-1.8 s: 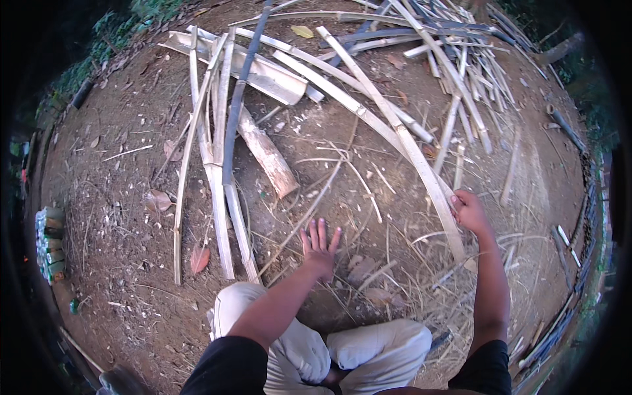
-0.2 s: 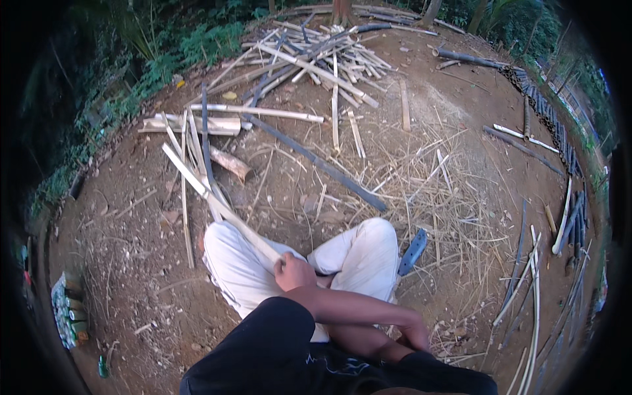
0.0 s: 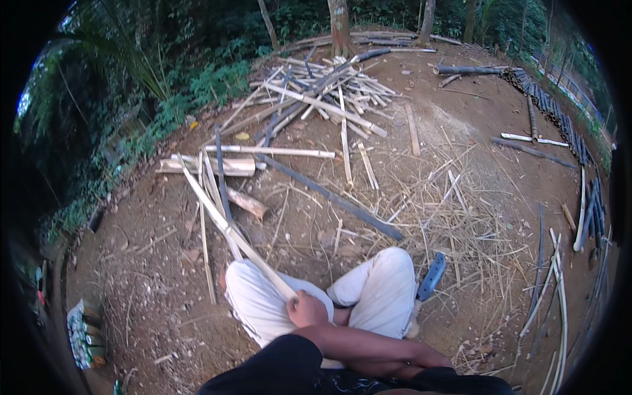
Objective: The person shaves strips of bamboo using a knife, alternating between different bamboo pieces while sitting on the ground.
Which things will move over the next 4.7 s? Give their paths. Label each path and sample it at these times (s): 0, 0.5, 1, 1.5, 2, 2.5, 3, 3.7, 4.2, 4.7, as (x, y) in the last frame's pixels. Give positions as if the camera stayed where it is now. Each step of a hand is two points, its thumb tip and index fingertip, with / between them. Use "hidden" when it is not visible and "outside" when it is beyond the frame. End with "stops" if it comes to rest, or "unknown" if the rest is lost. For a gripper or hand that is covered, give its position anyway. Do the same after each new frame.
long bamboo strip with pale inner face and dark skin: (247, 249) (268, 258) (265, 286) (346, 212) (364, 230) (361, 250) (349, 260) (334, 270) (347, 269) (344, 259)
broad knife with holes in the blade and wooden handle: (428, 286) (428, 286) (428, 286) (430, 285) (428, 287) (442, 270) (309, 306) (377, 272) (351, 302) (381, 260)
left hand: (448, 385)/(438, 394) (276, 273)/(283, 271) (133, 266)/(145, 257) (215, 225)/(232, 222) (230, 227)/(254, 223) (211, 309)/(214, 232) (180, 324)/(215, 295) (214, 343)/(246, 305) (221, 349)/(252, 308) (225, 330)/(258, 290)
right hand: (293, 301)/(300, 298) (345, 291)/(355, 291) (383, 282)/(389, 275) (414, 294)/(426, 292) (408, 307)/(421, 306) (424, 296)/(430, 301) (348, 334)/(356, 315) (388, 313)/(396, 305) (393, 306)/(397, 303) (396, 296)/(403, 292)

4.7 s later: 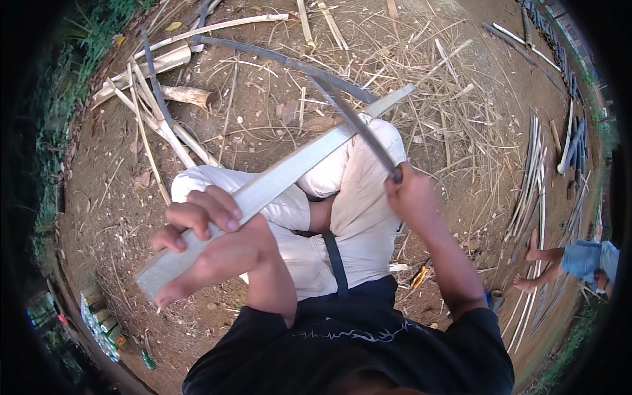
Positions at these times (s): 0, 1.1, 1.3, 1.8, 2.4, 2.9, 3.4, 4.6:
long bamboo strip with pale inner face and dark skin: (318, 150) (334, 169) (343, 173) (354, 178) (354, 177) (370, 159) (364, 159) (374, 130)
broad knife with holes in the blade and wooden handle: (365, 136) (353, 179) (359, 178) (382, 148) (351, 173) (367, 160) (372, 154) (404, 106)
left hand: (171, 315)/(186, 242) (197, 370)/(211, 305) (218, 377)/(222, 312) (224, 379)/(233, 321) (240, 382)/(242, 322) (252, 387)/(249, 330) (248, 381)/(253, 331) (212, 375)/(218, 327)
right hand: (389, 185)/(398, 181) (387, 208)/(397, 199) (390, 213)/(398, 207) (400, 194)/(404, 186) (397, 190)/(404, 184) (395, 190)/(404, 185) (404, 190)/(410, 184) (415, 135)/(421, 135)

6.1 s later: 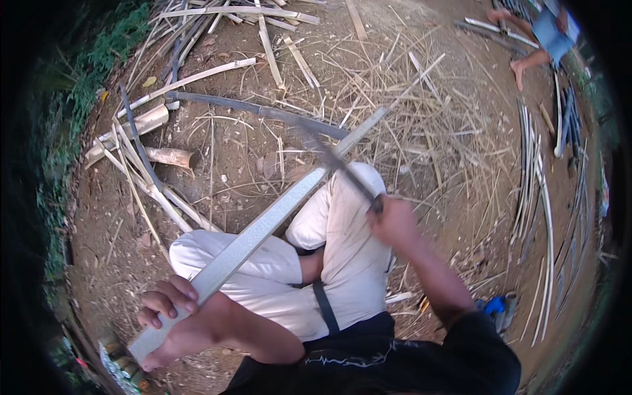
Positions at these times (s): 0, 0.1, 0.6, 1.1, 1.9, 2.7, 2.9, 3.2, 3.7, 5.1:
long bamboo strip with pale inner face and dark skin: (301, 190) (297, 194) (302, 188) (302, 182) (299, 169) (265, 196) (225, 207) (197, 229) (160, 98) (329, 172)
broad knife with holes in the blade and wooden handle: (346, 171) (313, 218) (360, 160) (351, 160) (377, 125) (391, 126) (399, 132) (397, 157) (397, 157) (401, 138)
left hand: (147, 369)/(156, 314) (149, 373)/(157, 319) (156, 367)/(165, 306) (155, 374)/(160, 309) (129, 349)/(144, 295) (106, 353)/(117, 320) (77, 359)/(87, 338) unknown
right hand: (371, 215)/(378, 209) (363, 228)/(370, 220) (378, 198)/(386, 196) (376, 190)/(383, 185) (395, 147)/(401, 147) (399, 149)/(405, 149) (401, 155)/(413, 151) (389, 145)/(392, 117) (317, 223)/(330, 239) (404, 165)/(417, 156)

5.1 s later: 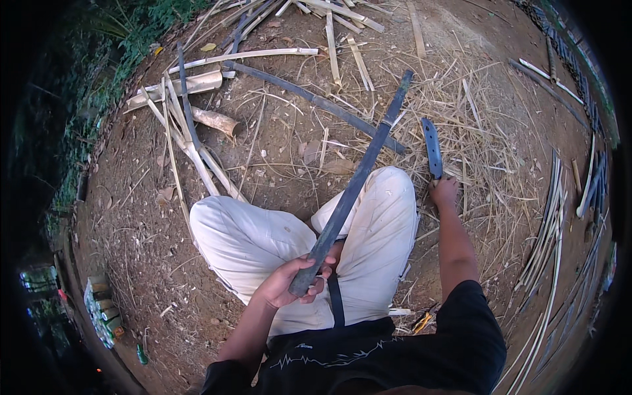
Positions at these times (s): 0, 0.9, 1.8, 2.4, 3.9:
long bamboo strip with pale inner face and dark skin: (365, 168) (348, 193) (362, 195) (358, 194) (356, 178)
broad knife with holes in the blade and wooden handle: (433, 156) (335, 229) (367, 213) (341, 231) (393, 130)
left hand: (311, 255)/(330, 259) (316, 277)/(321, 274) (318, 296)/(321, 289) (299, 310)/(301, 303) (264, 316)/(267, 314)
right hand: (431, 183)/(444, 178) (384, 255)/(389, 240) (406, 244)/(410, 235) (396, 233)/(401, 222) (420, 146)/(420, 138)

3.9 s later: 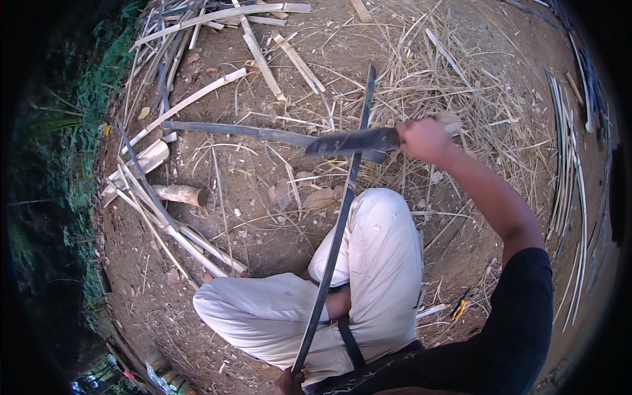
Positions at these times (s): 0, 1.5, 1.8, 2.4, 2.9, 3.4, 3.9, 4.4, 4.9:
long bamboo strip with pale inner face and dark skin: (348, 197) (349, 196) (351, 198) (352, 203) (350, 205) (350, 218) (355, 250) (406, 250) (411, 240)
broad knife with holes in the blade and wooden handle: (367, 141) (380, 97) (390, 86) (392, 92) (388, 121) (366, 255) (369, 222) (421, 221) (391, 251)
left hand: (299, 370)/(302, 366) (302, 371)/(286, 352) (299, 367)/(285, 350) (302, 366)/(285, 350) (310, 367)/(296, 353) (307, 344)/(317, 364) (317, 382)/(319, 391) (338, 383)/(333, 386) (346, 384)/(341, 387)
right hand: (408, 138)/(405, 127) (408, 116)/(415, 114) (411, 107)/(420, 103) (415, 106)/(418, 104) (412, 148)/(420, 143) (402, 282)/(410, 270) (414, 246)/(420, 234) (443, 257)/(451, 247) (434, 261)/(440, 255)

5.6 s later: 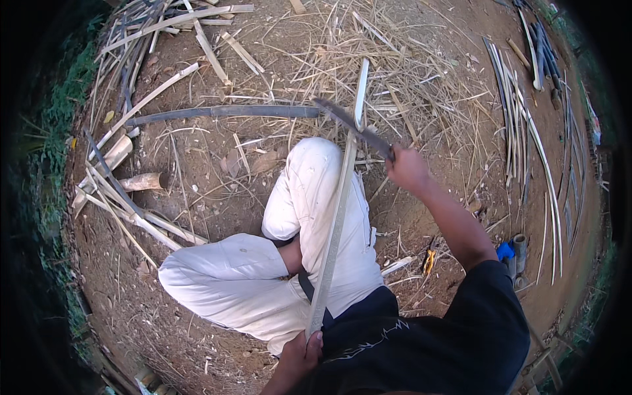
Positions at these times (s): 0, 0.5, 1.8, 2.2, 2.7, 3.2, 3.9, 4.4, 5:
long bamboo strip with pale inner face and dark skin: (347, 170) (334, 173) hidden (338, 157) (344, 160) (350, 158) (347, 163) stops
broad knife with holes in the blade and wooden handle: (363, 134) (328, 159) (349, 126) (349, 153) (331, 222) (367, 137) (361, 144) (380, 127) (365, 114)
left hand: (318, 334)/(316, 341) (296, 340)/(296, 344) unknown
right hand: (391, 162)/(395, 158) (371, 161)/(372, 152) (378, 146)/(384, 142) (379, 181)/(384, 173) (375, 193)/(377, 183) (396, 175)/(399, 165) (392, 165)/(397, 160) (400, 146)/(403, 142) (397, 123)/(401, 122)

